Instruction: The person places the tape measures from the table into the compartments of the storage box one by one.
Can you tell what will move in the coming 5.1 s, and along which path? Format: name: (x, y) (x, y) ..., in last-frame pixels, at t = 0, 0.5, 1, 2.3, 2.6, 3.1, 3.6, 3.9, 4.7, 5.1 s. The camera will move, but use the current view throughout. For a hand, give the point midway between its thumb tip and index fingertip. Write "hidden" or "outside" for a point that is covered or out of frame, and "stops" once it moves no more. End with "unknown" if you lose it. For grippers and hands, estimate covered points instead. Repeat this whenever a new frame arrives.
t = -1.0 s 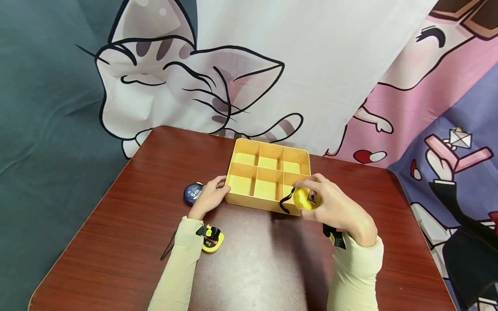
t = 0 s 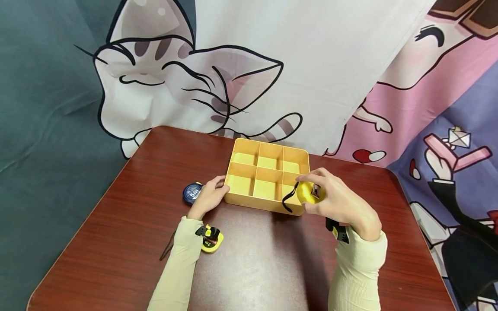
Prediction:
yellow tape measure with black strap: (309, 193) (310, 190) (311, 185) (315, 176) (314, 173) (315, 169) (315, 164) (312, 166) (303, 174) (300, 177)
right hand: (302, 195) (303, 192) (304, 186) (307, 178) (307, 176) (307, 172) (306, 168) (304, 170) (296, 178) (294, 181)

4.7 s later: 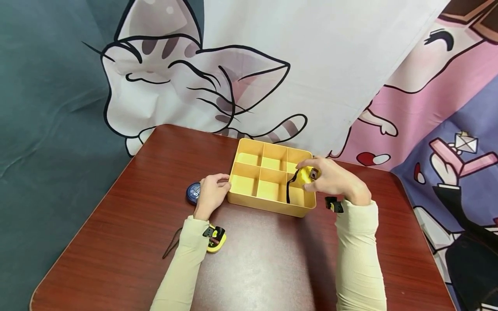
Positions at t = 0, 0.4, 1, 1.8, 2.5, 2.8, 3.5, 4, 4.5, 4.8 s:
yellow tape measure with black strap: (308, 175) (305, 178) (305, 182) (302, 185) (301, 187) (300, 188) (299, 191) stops
right hand: (301, 179) (299, 183) (299, 186) (297, 189) (295, 191) (295, 192) (293, 195) stops

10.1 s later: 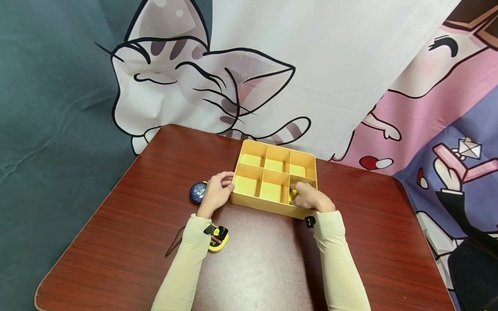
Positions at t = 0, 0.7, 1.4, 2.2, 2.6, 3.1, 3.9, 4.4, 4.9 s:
right hand: (290, 201) (292, 201) (293, 200) (290, 201) (291, 203) (291, 199) (311, 191) (321, 194) (318, 195)

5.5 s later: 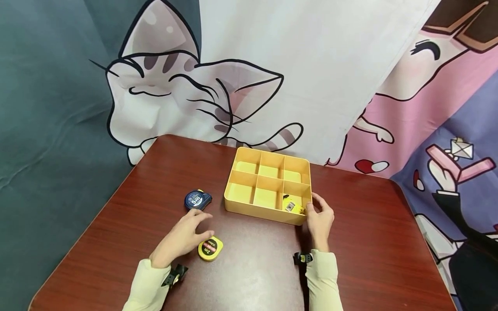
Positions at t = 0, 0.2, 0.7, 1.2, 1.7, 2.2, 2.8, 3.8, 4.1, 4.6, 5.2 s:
yellow tape measure with black label: (210, 248) (210, 248) (212, 247) (214, 247) (215, 245) (215, 243) (215, 240) (217, 236) stops
left hand: (212, 227) (212, 237) (215, 249) (216, 254) (218, 251) (216, 249) (217, 245) (220, 240) stops

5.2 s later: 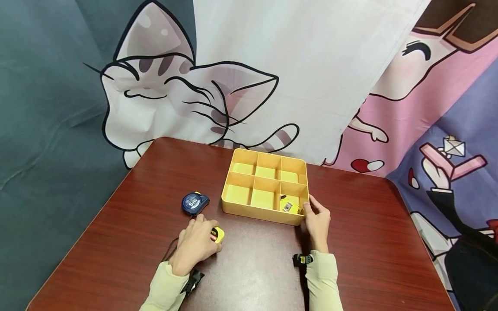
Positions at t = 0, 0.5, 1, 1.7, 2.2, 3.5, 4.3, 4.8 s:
yellow tape measure with black label: (216, 235) (217, 232) (218, 231) (220, 229) (221, 228) (225, 224) (230, 223) (234, 220)
left hand: (218, 239) (219, 236) (219, 235) (223, 230) (223, 230) (226, 226) (231, 225) (236, 223)

